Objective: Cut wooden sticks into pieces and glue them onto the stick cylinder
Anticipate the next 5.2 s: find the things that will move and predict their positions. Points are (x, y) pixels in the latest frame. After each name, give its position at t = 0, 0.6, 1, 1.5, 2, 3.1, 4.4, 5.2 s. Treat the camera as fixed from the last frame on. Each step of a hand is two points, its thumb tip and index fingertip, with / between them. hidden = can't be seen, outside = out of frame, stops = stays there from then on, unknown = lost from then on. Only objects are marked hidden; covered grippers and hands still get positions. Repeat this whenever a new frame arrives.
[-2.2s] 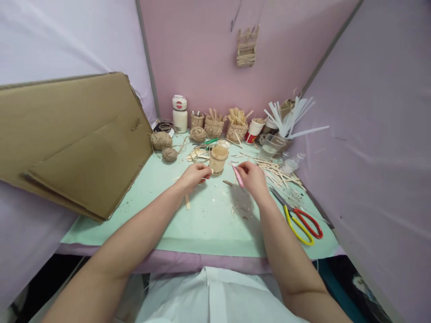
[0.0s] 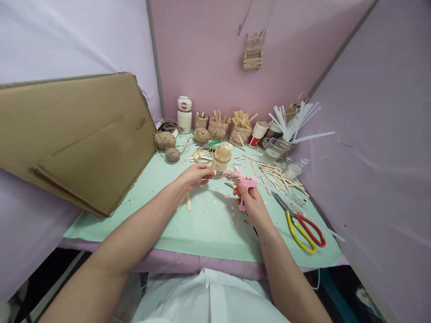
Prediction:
pink hot glue gun: (244, 184) (245, 185) (245, 184) (245, 185) (245, 185) hidden (260, 176) (260, 176)

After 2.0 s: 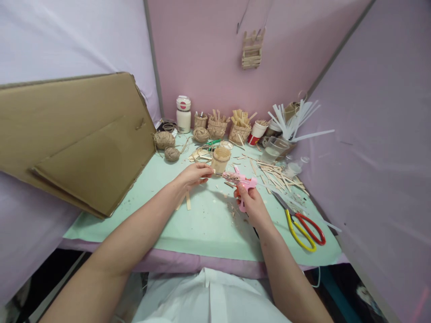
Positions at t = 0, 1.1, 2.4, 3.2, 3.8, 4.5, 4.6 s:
pink hot glue gun: (244, 184) hidden (260, 175) stops

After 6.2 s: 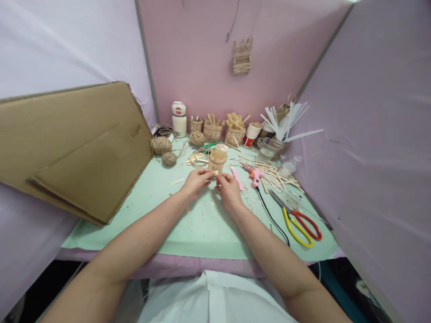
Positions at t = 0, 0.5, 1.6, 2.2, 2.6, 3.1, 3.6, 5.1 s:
small cut wooden stick piece: (216, 172) hidden hidden hidden hidden hidden (218, 179) (207, 162)
right hand: (217, 174)/(216, 177) (221, 184)/(222, 186) (224, 187)/(223, 189) (225, 180)/(224, 185) (224, 185)/(223, 189) (224, 185)/(222, 189) (221, 179)/(219, 182) (241, 173)/(241, 170)

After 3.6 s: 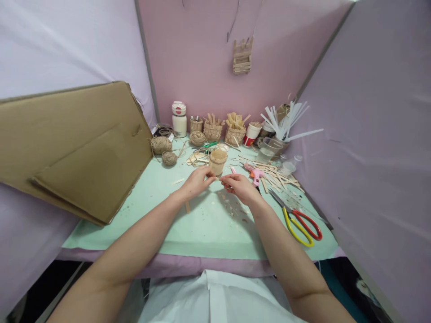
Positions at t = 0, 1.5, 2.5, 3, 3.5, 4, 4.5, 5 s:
pink hot glue gun: (255, 175) hidden (261, 163) (262, 180) (273, 187) stops
small cut wooden stick piece: (218, 179) (208, 162) (207, 163) (215, 169) (222, 176) stops
left hand: (216, 177)/(214, 180) (208, 164)/(207, 165) (209, 164)/(207, 166) (214, 175)/(217, 173) (219, 182)/(223, 181) (220, 186)/(225, 183) stops
right hand: (222, 179)/(220, 181) (241, 173)/(241, 170) (252, 172)/(255, 167) (254, 186)/(254, 183) (264, 197)/(262, 193) stops

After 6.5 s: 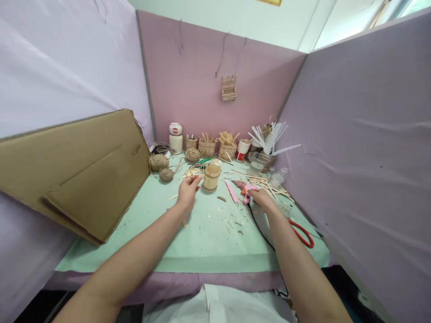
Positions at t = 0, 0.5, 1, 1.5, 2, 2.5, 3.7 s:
small cut wooden stick piece: (201, 178) (209, 181) (208, 181) (214, 179) (225, 179) (221, 178) (217, 181)
left hand: (203, 175)/(201, 177) (207, 181)/(205, 182) (208, 182)/(206, 182) (212, 186)/(208, 183) (217, 189)/(206, 171) (219, 189)/(217, 179) (218, 184)/(210, 173)
right hand: (247, 189)/(250, 193) (214, 183)/(212, 183) (212, 183)/(210, 183) (218, 181)/(217, 182) (226, 181)/(224, 182) (223, 179)/(222, 181) (219, 181)/(218, 185)

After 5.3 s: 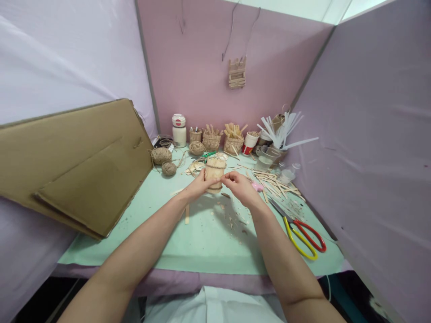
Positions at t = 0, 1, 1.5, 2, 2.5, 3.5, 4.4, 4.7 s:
right hand: (222, 178)/(222, 182) (227, 179)/(224, 178) (215, 185)/(222, 173) (217, 184)/(223, 175) (217, 183)/(223, 177) (214, 187)/(224, 172) (217, 181)/(230, 168) (242, 185)/(245, 180)

